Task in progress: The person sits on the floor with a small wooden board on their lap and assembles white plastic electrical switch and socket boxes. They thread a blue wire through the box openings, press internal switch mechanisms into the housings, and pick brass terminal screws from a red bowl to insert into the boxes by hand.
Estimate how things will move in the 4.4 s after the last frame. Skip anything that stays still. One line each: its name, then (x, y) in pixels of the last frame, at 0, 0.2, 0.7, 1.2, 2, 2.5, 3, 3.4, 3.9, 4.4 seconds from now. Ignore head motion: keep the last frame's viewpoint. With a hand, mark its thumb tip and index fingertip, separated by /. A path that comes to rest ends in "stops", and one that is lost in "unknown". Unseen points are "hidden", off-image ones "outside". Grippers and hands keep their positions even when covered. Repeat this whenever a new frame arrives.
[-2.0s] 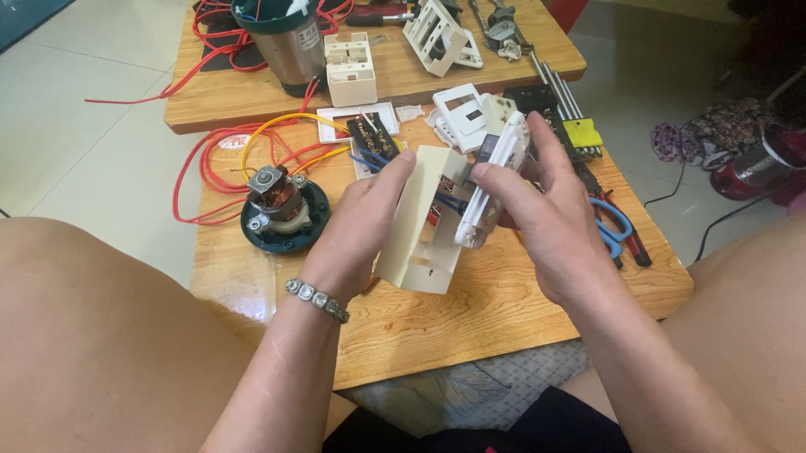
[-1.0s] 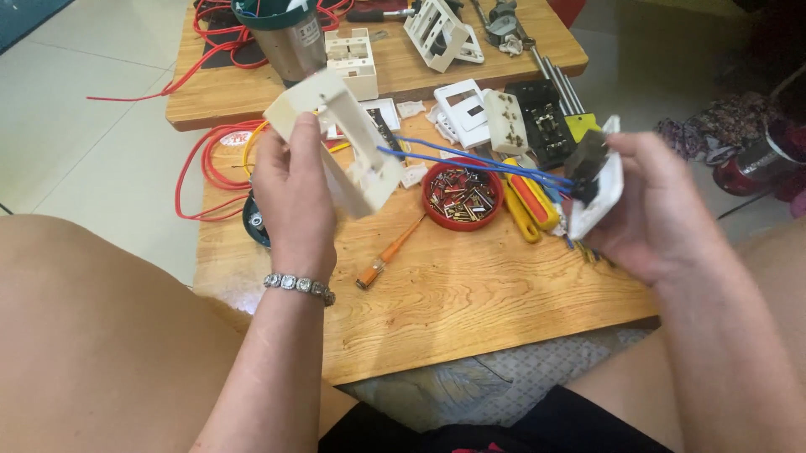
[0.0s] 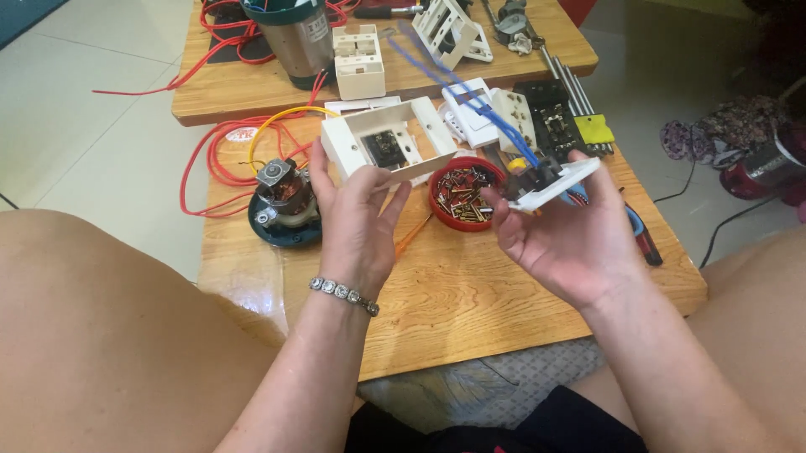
cream plastic mounting box: (388, 145) (422, 167) (447, 195) (360, 157) (396, 205) stops
white switch socket plate with blue wires: (548, 182) (542, 186) (552, 186) (515, 198) (509, 201) (478, 219) (469, 221) (460, 218) (476, 254) (511, 304)
left hand: (381, 180)/(320, 136) (401, 175)/(368, 161) (458, 238)/(458, 196) (367, 151)/(367, 170) (389, 190)/(362, 179) (410, 166)/(417, 168) (406, 160)/(423, 155) (412, 160)/(423, 155) (449, 178)/(459, 172) (503, 223)/(513, 223)
right hand: (571, 155)/(512, 165) (553, 163)/(485, 176) (565, 160)/(509, 169) (540, 166)/(480, 186) (534, 171)/(481, 185) (502, 184)/(461, 189) (498, 186)/(459, 198) (489, 176)/(492, 148) (524, 157)/(475, 168) (504, 175)/(479, 183)

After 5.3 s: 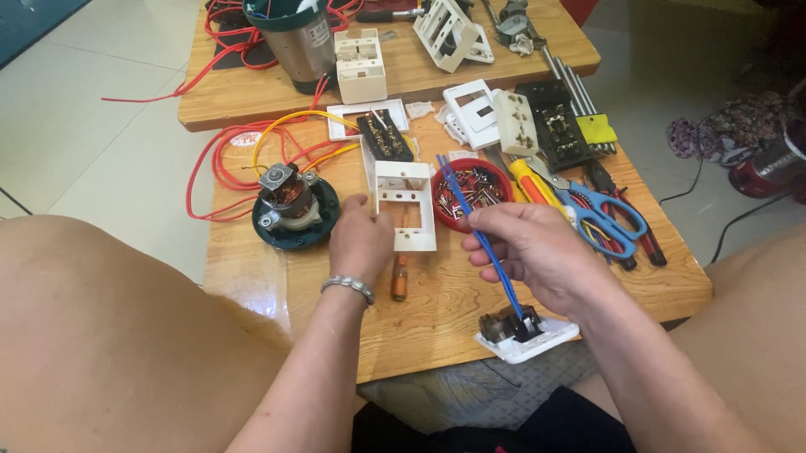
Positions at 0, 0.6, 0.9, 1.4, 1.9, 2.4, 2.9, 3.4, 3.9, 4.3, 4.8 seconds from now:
cream plastic mounting box: (404, 206) (427, 193) (433, 198) (444, 206) (451, 221) (380, 189) (400, 183) (434, 201) (433, 188) (426, 180) (416, 190)
white switch socket plate with blue wires: (525, 336) (516, 339) (508, 342) (512, 340) (508, 322) (462, 252) (477, 201) (475, 199) (467, 193) (460, 188) (448, 192)
left hand: (391, 216)/(369, 201) (419, 225)/(408, 176) (427, 230)/(413, 168) (434, 229)/(431, 174) (445, 224)/(452, 197) (380, 194)/(368, 183) (404, 197)/(395, 168) (442, 215)/(448, 182) (473, 188)/(460, 168) (462, 182)/(447, 168) (400, 160)/(435, 162)
right hand: (471, 216)/(467, 225) (461, 218)/(458, 233) (464, 219)/(458, 231) (471, 220)/(461, 230) (461, 213)/(464, 235) (439, 299)/(465, 217) (448, 220)/(502, 171) (449, 219)/(497, 182) (436, 216)/(495, 171) (436, 215)/(486, 172) (423, 222)/(480, 159)

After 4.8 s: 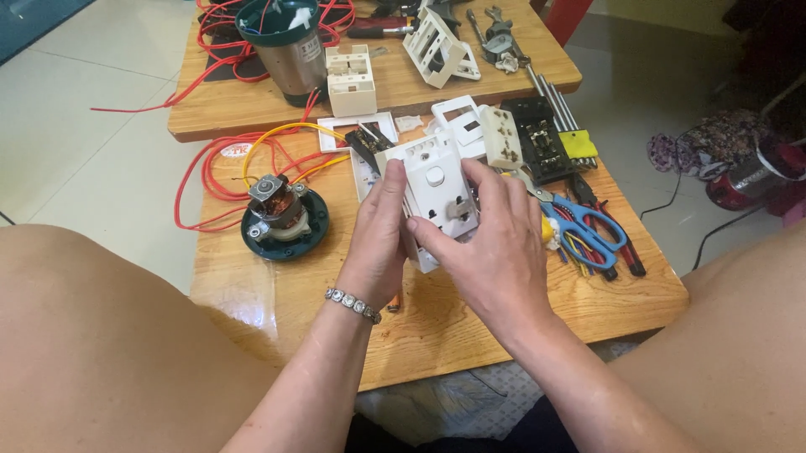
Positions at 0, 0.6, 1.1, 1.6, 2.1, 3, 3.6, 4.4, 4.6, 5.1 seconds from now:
cream plastic mounting box: (405, 195) (400, 193) (395, 185) (396, 184) (395, 186) (391, 186) (413, 179) (454, 213) stops
white switch socket plate with blue wires: (437, 198) (434, 194) (428, 193) (429, 194) (425, 196) (417, 196) (435, 188) (460, 235) stops
left hand: (391, 166)/(425, 168) (389, 167)/(417, 172) (385, 171)/(409, 174) (388, 170)/(411, 170) (385, 169)/(408, 173) (418, 188)/(401, 164) (446, 191)/(407, 167) (459, 243)/(453, 200) (460, 241)/(455, 192) (456, 246)/(454, 196)
right hand: (413, 227)/(468, 165) (409, 224)/(466, 173) (406, 227)/(459, 179) (405, 228)/(461, 184) (403, 233)/(458, 187) (405, 239)/(448, 192) (422, 235)/(458, 180) (446, 211)/(469, 171) (446, 210)/(467, 176) (448, 213)/(467, 177)

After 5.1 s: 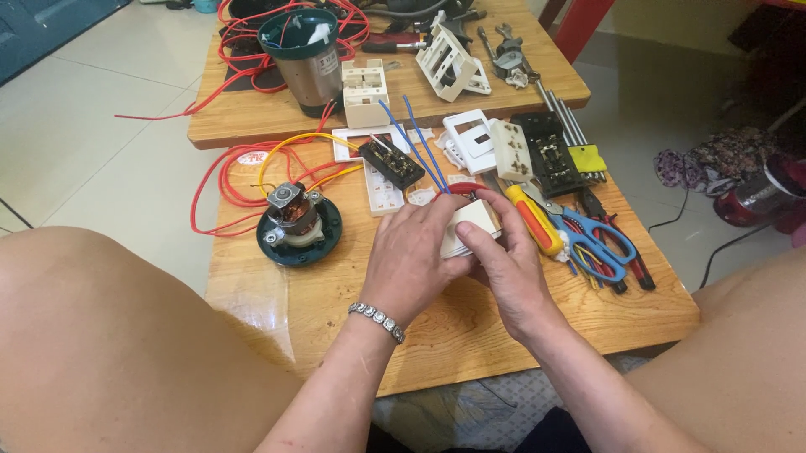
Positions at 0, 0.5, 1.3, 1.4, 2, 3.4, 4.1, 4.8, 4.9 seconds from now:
cream plastic mounting box: (466, 226) (466, 228) (481, 214) (481, 215) (483, 212) (470, 202) (470, 198) (483, 232) (481, 232)
white switch socket plate with blue wires: (469, 247) (467, 249) (481, 237) (481, 236) (482, 233) (471, 226) (471, 222) (480, 253) (479, 252)
left hand: (468, 257)/(466, 208) (469, 260)/(467, 214) (481, 256)/(471, 183) (477, 253)/(469, 182) (475, 252)/(467, 188) (464, 243)/(451, 185) (463, 237)/(450, 180) (465, 262)/(471, 206) (465, 262)/(472, 206)
right hand: (461, 225)/(479, 190) (461, 224)/(480, 194) (498, 205)/(509, 186) (501, 203)/(511, 184) (502, 198)/(518, 178) (484, 220)/(514, 167) (499, 208)/(509, 167) (481, 191)/(497, 194) (486, 193)/(498, 191)

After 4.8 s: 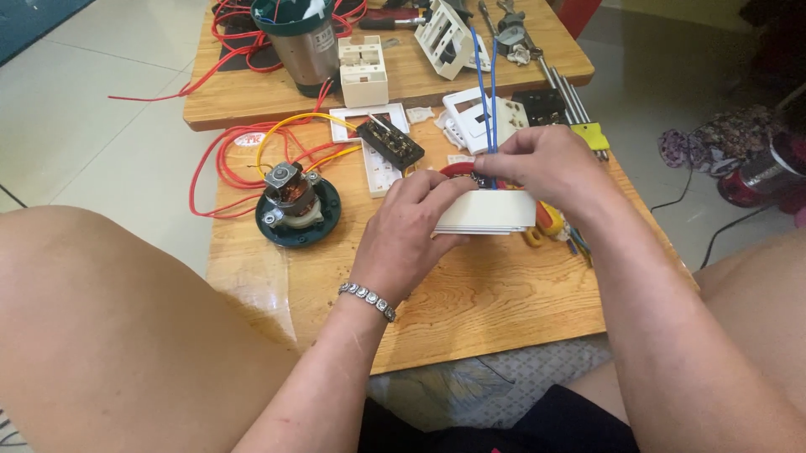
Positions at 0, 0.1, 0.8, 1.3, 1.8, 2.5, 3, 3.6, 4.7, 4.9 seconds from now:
cream plastic mounting box: (482, 209) (481, 209) (479, 205) (477, 205) (479, 204) (480, 208) (453, 176) (436, 151) (417, 172) (416, 172)
white switch socket plate with blue wires: (480, 230) (479, 230) (476, 226) (478, 224) (479, 224) (480, 227) (458, 197) (440, 156) (425, 178) (424, 178)
left hand: (464, 241)/(470, 182) (465, 240)/(471, 182) (460, 234)/(464, 179) (464, 234)/(465, 180) (464, 234)/(467, 181) (461, 235)/(466, 183) (449, 208)/(432, 156) (444, 170)/(418, 149) (436, 171)/(401, 145) (438, 172)/(405, 148)
right hand: (481, 167)/(498, 171) (486, 169)/(498, 168) (500, 157)/(497, 157) (489, 145)/(501, 147) (500, 149)/(502, 149) (491, 154)/(501, 154) (542, 120)/(526, 134) (452, 187)/(459, 140) (443, 203)/(442, 164) (439, 205)/(439, 164)

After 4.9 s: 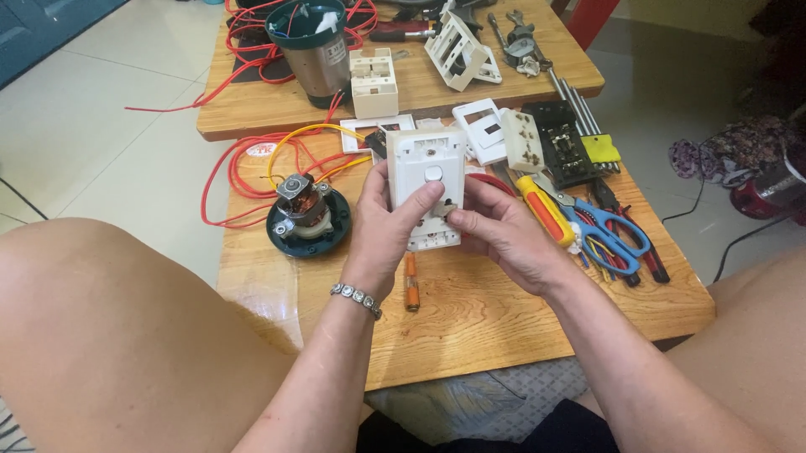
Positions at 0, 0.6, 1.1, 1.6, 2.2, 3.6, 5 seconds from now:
cream plastic mounting box: (423, 184) (421, 183) (418, 187) (411, 194) (409, 199) (403, 197) (403, 191)
white switch socket plate with blue wires: (431, 190) (429, 190) (444, 193) (434, 210) (430, 214) (426, 212) (426, 206)
left hand: (445, 184)/(413, 161) (449, 188)/(413, 157) (452, 208)/(416, 166) (447, 211)/(407, 177) (443, 213)/(407, 185) (438, 211)/(403, 184) (441, 202)/(399, 176)
right hand: (446, 216)/(445, 176) (447, 215)/(446, 175) (499, 239)/(492, 230) (515, 228)/(506, 221) (500, 226)/(489, 219) (480, 204)/(481, 200) (451, 185)/(449, 174)

